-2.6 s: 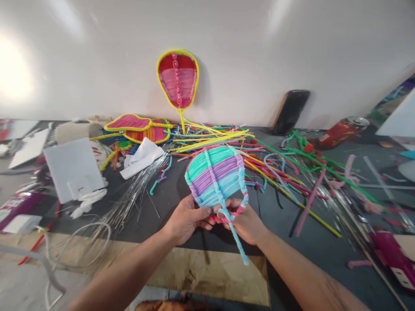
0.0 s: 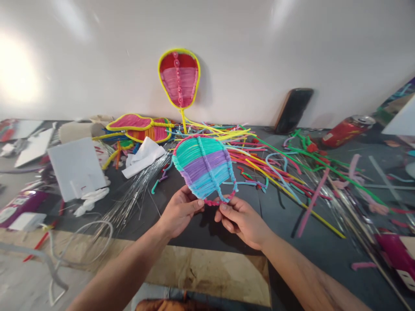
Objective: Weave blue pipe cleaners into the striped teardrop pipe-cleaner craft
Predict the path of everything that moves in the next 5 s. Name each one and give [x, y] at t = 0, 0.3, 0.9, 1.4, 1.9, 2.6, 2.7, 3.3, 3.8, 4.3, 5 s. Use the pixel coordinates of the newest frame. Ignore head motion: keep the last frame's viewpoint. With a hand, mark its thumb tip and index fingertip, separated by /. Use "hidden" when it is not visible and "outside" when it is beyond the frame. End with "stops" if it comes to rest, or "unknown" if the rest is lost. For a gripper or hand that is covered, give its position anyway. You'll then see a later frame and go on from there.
green, purple and blue striped pipe-cleaner craft: [204, 168] [206, 167] [207, 171] [218, 175] [216, 177] [218, 177] [219, 176] [220, 175] [217, 177] [215, 179] [214, 179]
left hand: [206, 202]/[203, 190] [205, 196]/[201, 184] [200, 193]/[199, 184] [206, 200]/[205, 190] [208, 201]/[204, 189] [204, 196]/[204, 188] [204, 196]/[203, 190] [204, 197]/[202, 191] [204, 201]/[201, 191] [208, 202]/[203, 190] [203, 195]/[203, 188]
right hand: [219, 203]/[218, 205] [219, 203]/[219, 207] [228, 197]/[221, 193] [231, 191]/[230, 191] [228, 194]/[226, 194] [230, 193]/[227, 192] [232, 191]/[229, 192] [228, 196]/[229, 193] [225, 197]/[226, 196] stops

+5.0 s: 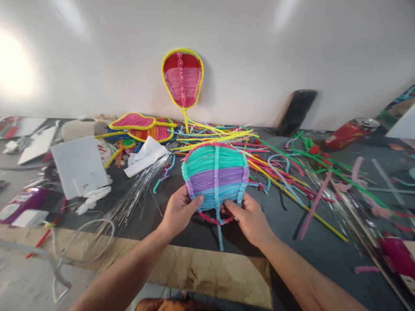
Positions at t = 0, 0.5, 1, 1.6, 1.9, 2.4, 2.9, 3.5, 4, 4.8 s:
green, purple and blue striped pipe-cleaner craft: [216, 180] [216, 180] [216, 180] [220, 178] [219, 176] [219, 191] stops
left hand: [205, 195]/[205, 188] [209, 203]/[204, 190] [209, 200]/[205, 188] [212, 204]/[208, 190] [206, 198]/[203, 192] [189, 205]/[193, 196] [187, 205]/[189, 208] [193, 221]/[203, 211] [195, 221]/[201, 210] [187, 218]/[201, 209]
right hand: [225, 200]/[225, 198] [225, 198]/[225, 198] [229, 197]/[227, 198] [231, 195]/[231, 195] [236, 190]/[238, 181] [221, 218]/[213, 207] [208, 236]/[203, 211] [200, 236]/[200, 210] [199, 229]/[200, 207] [235, 202]/[225, 192]

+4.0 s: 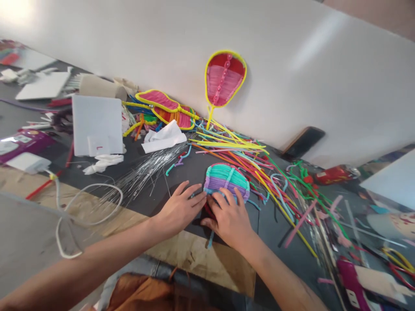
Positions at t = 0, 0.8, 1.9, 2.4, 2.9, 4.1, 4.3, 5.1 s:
green, purple and blue striped pipe-cleaner craft: [225, 189] [225, 189] [224, 187] [257, 195] [250, 192] [243, 188] [248, 189] [250, 189]
left hand: [201, 209]/[207, 202] [194, 205]/[208, 201] [214, 179]/[212, 171] [258, 188]/[253, 176] [248, 212]/[240, 197] [241, 206]/[236, 192] [240, 191]/[234, 193] [232, 198]/[220, 203]
right hand: [204, 217]/[207, 198] [245, 201]/[237, 191] [254, 206]/[252, 194] [276, 211]/[267, 200] [275, 212]/[265, 200] [255, 209]/[246, 210] [259, 208]/[251, 209] [262, 208]/[253, 209]

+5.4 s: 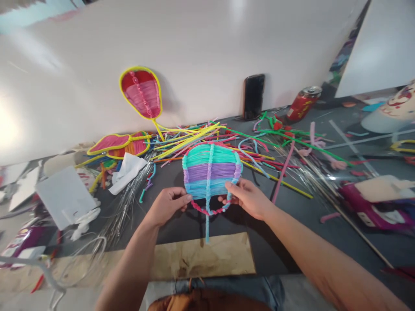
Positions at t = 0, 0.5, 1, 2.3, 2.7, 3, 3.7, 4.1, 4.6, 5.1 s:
green, purple and blue striped pipe-cleaner craft: [210, 175] [191, 196] [191, 196] [181, 172] [184, 173] [188, 174] [194, 175] [217, 173] [194, 182] [197, 182]
left hand: [192, 196]/[184, 206] [168, 238]/[171, 221] [153, 239]/[157, 227] [197, 196]/[201, 189] [200, 198]/[204, 193] [201, 199]/[205, 196] [198, 203]/[203, 201] [193, 195]/[188, 181] [204, 211]/[204, 218] [198, 201]/[200, 213]
right hand: [226, 183]/[223, 189] [229, 189]/[225, 186] [189, 227]/[194, 229] [216, 192]/[210, 182] [213, 191]/[209, 184] [211, 192]/[212, 192] [214, 194]/[212, 199] [227, 186]/[226, 190] [208, 212]/[201, 212] [206, 217]/[200, 210]

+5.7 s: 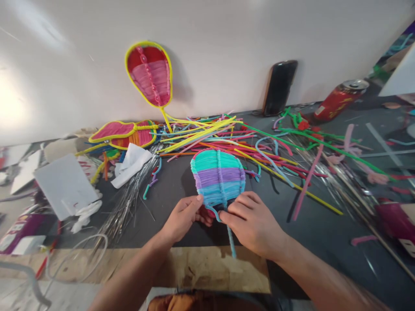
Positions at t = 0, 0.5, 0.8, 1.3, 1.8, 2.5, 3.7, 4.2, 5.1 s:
green, purple and blue striped pipe-cleaner craft: [219, 181] [219, 180] [217, 179] [208, 174] [229, 182] [231, 181] [225, 176] [229, 175] hidden
left hand: [206, 198]/[211, 213] [214, 205]/[211, 212] [212, 203]/[209, 209] [204, 198]/[202, 201] [210, 212]/[210, 217] [214, 213]/[214, 218] [212, 214]/[218, 213] [215, 220]/[219, 217] unknown
right hand: [226, 216]/[219, 216] [227, 211]/[221, 208] [227, 211]/[220, 208] [231, 208]/[224, 195] [222, 228]/[212, 223] [218, 230]/[218, 228] [229, 207]/[229, 209] [231, 207]/[230, 209] [232, 197]/[227, 194]

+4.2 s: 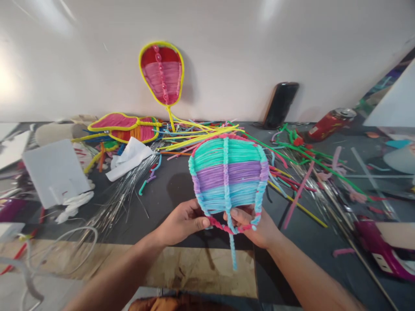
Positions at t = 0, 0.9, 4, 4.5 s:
green, purple and blue striped pipe-cleaner craft: [228, 179] hidden [183, 206] [183, 206]
right hand: [230, 210]/[227, 212] [230, 201]/[224, 198] unknown

